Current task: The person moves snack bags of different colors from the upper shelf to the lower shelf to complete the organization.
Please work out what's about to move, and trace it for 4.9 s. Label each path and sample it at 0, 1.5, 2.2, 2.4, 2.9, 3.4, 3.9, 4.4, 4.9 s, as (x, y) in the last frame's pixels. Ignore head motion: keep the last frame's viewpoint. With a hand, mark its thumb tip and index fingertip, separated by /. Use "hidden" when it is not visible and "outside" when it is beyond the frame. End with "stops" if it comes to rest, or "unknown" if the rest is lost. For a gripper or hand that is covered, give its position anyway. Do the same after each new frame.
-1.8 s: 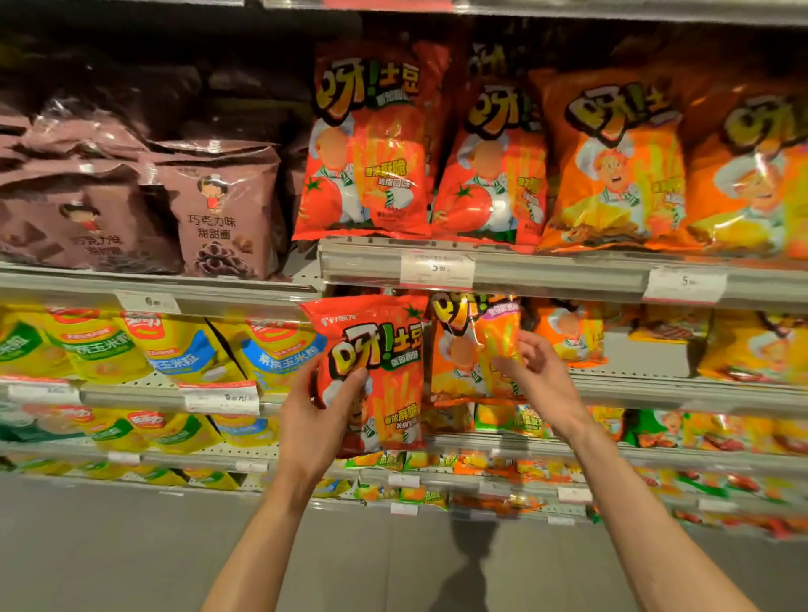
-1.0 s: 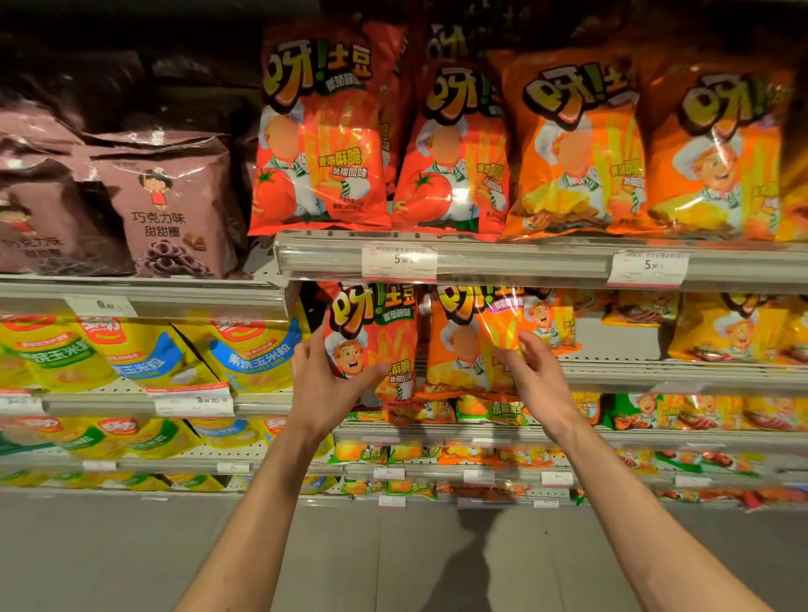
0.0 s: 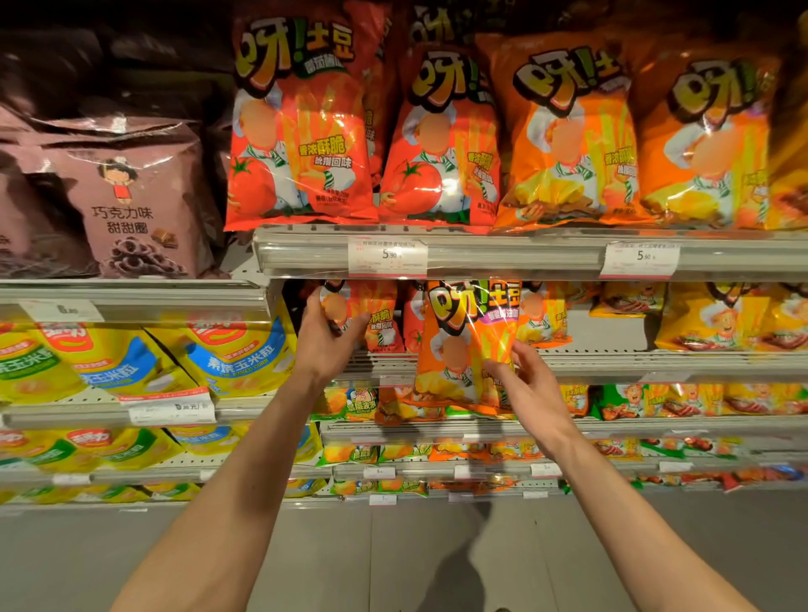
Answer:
orange potato-stick bag: (467, 343) (638, 315) (606, 315) (607, 316) (613, 310) stops
left hand: (370, 309)/(331, 294) (545, 329)/(518, 289) (547, 330)/(514, 290) (544, 328)/(513, 288) (492, 359)/(487, 342) (423, 418)/(422, 411) (412, 398)/(390, 387) (416, 389)/(392, 380) (417, 392)/(391, 377)
right hand: (490, 357)/(505, 333) (664, 301)/(655, 304) (638, 313)/(627, 301) (639, 315)/(633, 309) (661, 357)/(662, 348) (585, 433)/(577, 424) (512, 400)/(514, 398) (495, 395)/(512, 370) (494, 400)/(512, 374)

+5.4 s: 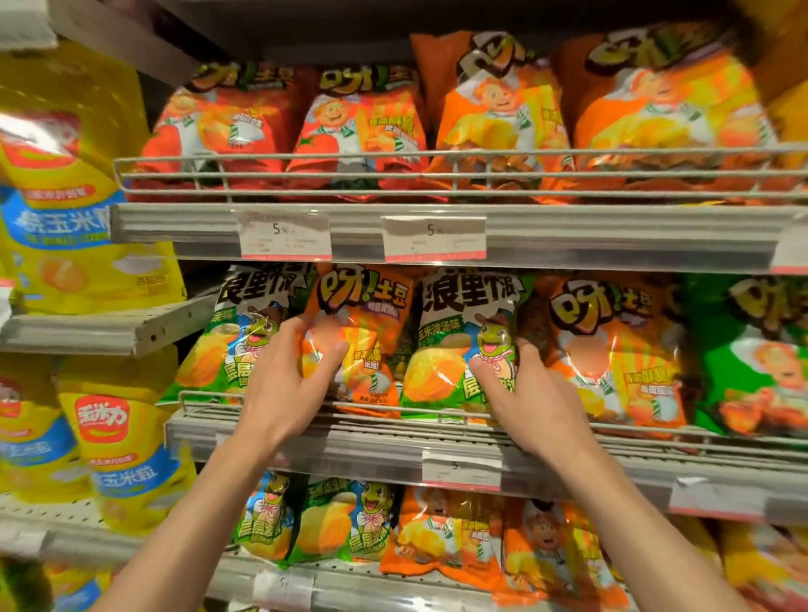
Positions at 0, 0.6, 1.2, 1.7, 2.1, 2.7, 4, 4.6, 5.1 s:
orange potato-stick bag: (357, 334) (345, 323) (256, 327) (289, 337) (440, 339) (468, 339) (468, 347) stops
green corn snack bag with frog: (461, 343) (468, 340) (382, 336) (358, 336) stops
left hand: (342, 340)/(312, 314) (334, 303)/(306, 288) (234, 315)/(201, 294) (261, 321)/(230, 297) (398, 313)/(383, 287) (381, 353)/(357, 322) (376, 354)/(348, 324) (372, 356)/(358, 332) (472, 356)/(459, 331)
right hand: (477, 355)/(522, 338) (486, 351)/(526, 335) (399, 335)/(445, 334) (406, 329)/(408, 338) (455, 342)/(481, 331) (476, 359)/(522, 324) (479, 369)/(495, 336) (509, 361)/(504, 357) (639, 358)/(629, 356)

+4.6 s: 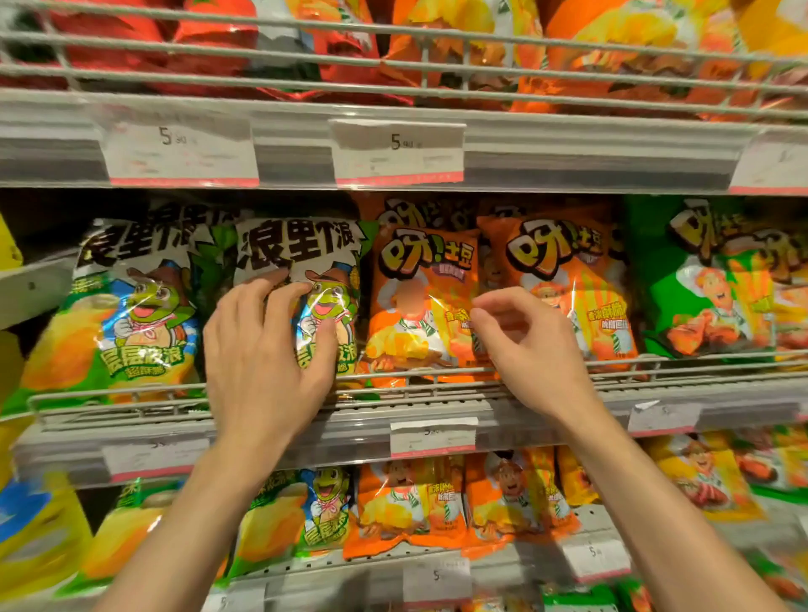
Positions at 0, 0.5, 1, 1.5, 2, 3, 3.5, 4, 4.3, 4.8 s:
left hand: (320, 319)/(297, 292) (444, 305)/(425, 279) (734, 288)/(675, 255) (758, 283)/(676, 252) (758, 277)/(662, 258) outside/(791, 224) outside outside outside outside
right hand: (477, 310)/(470, 306) (611, 291)/(603, 290) (782, 290)/(765, 288) outside/(786, 289) outside/(803, 287) outside outside outside outside outside

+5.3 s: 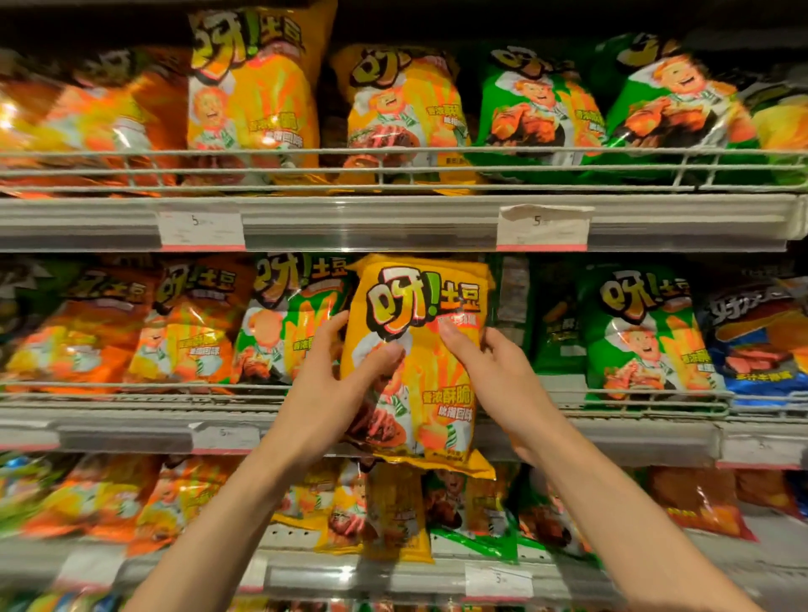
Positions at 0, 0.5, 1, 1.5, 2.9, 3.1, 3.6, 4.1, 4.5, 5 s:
yellow steak potato-stick bag: (419, 360) (266, 356) (219, 351) (176, 350) (305, 322) (288, 316) stops
green potato-stick bag: (290, 318) (299, 318) (308, 319) (288, 314) (429, 332) (494, 329) (513, 327) stops
left hand: (392, 349)/(358, 308) (229, 345)/(202, 316) (167, 347)/(141, 316) (115, 348)/(110, 329) (273, 310)/(249, 300) (338, 311)/(325, 280) (420, 339)/(402, 313) (421, 341)/(405, 312) (411, 344)/(403, 325) (470, 393)/(460, 371)
right hand: (443, 322)/(439, 329) (361, 323)/(367, 319) (303, 323)/(322, 355) (314, 284)/(330, 303) (477, 311)/(460, 337) (549, 314)/(529, 330) (525, 322)/(554, 299) (507, 341)/(527, 329) (527, 361)/(548, 335) (668, 413)/(667, 398)

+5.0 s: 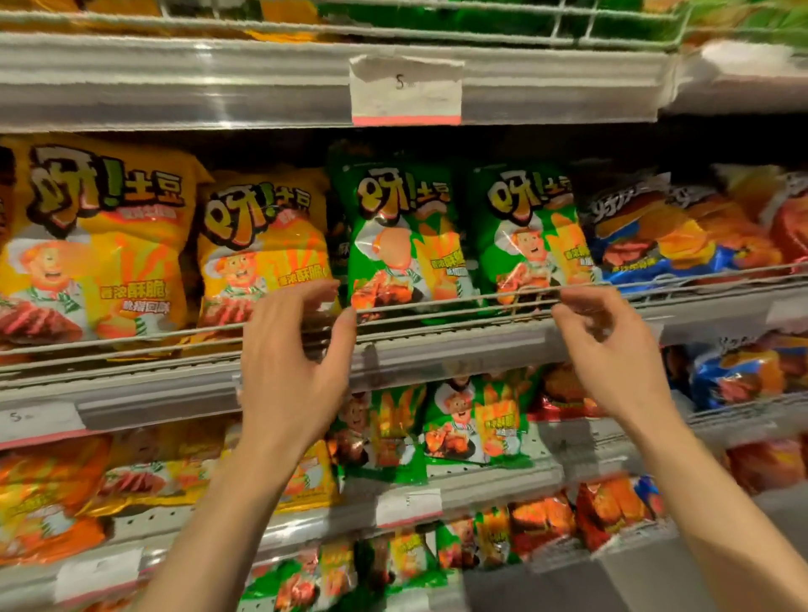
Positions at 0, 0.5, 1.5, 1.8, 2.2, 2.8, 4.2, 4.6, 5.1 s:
blue chip bag: (656, 237) (656, 237) (656, 237) (656, 237) (659, 231) (676, 205) (747, 195) (760, 187) (750, 187)
red and cream chip bag: (776, 215) (776, 215) (776, 215) (776, 215) (776, 215) (776, 215) (768, 219) (793, 193) (710, 206)
left hand: (348, 312)/(337, 289) (564, 273)/(541, 256) (635, 252)/(613, 235) (680, 207)/(641, 188) (674, 207)/(623, 189) (667, 202)/(614, 187) (733, 200)/(684, 166) (740, 191)/(698, 154) (717, 192)/(678, 145)
right hand: (557, 308)/(557, 294) (678, 266)/(682, 260) (723, 248)/(696, 257) (734, 239)/(699, 252) (740, 220)/(709, 229) (726, 192)/(703, 189) outside outside (766, 160)/(770, 166)

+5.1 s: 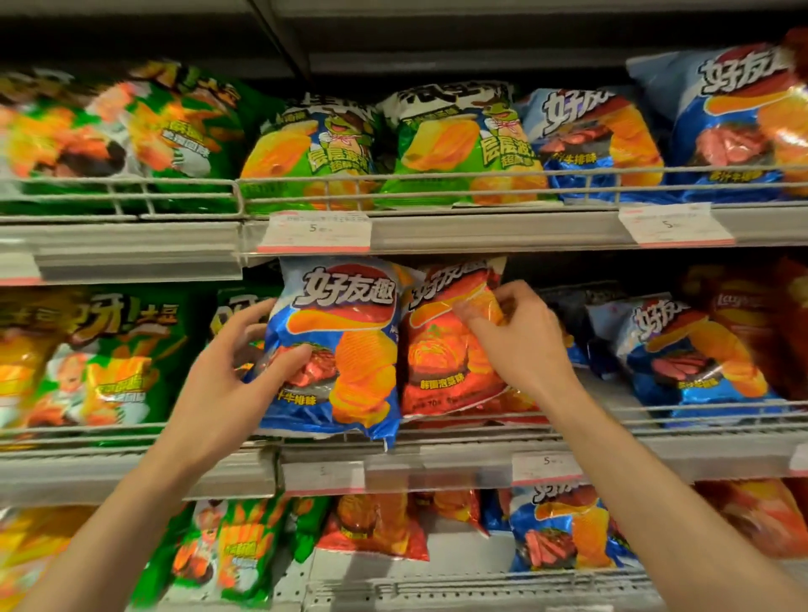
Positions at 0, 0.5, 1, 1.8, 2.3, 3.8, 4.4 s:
blue chip bag: (338, 347) (334, 356) (280, 350) (239, 354) (403, 344) (586, 351) (586, 351)
red and cream chip bag: (452, 338) (446, 345) (439, 343) (364, 353) hidden (379, 353) (377, 360)
left hand: (304, 351)/(287, 298) (302, 357)/(307, 327) (245, 350)/(252, 332) (205, 352)/(208, 330) (372, 343)/(375, 336) (395, 347)/(390, 320) (399, 345)/(392, 315)
right hand: (458, 302)/(487, 304) (458, 309)/(480, 307) (454, 314)/(470, 316) (375, 345)/(399, 317) (422, 316)/(430, 324) (470, 348)/(482, 314) (471, 350)/(490, 308)

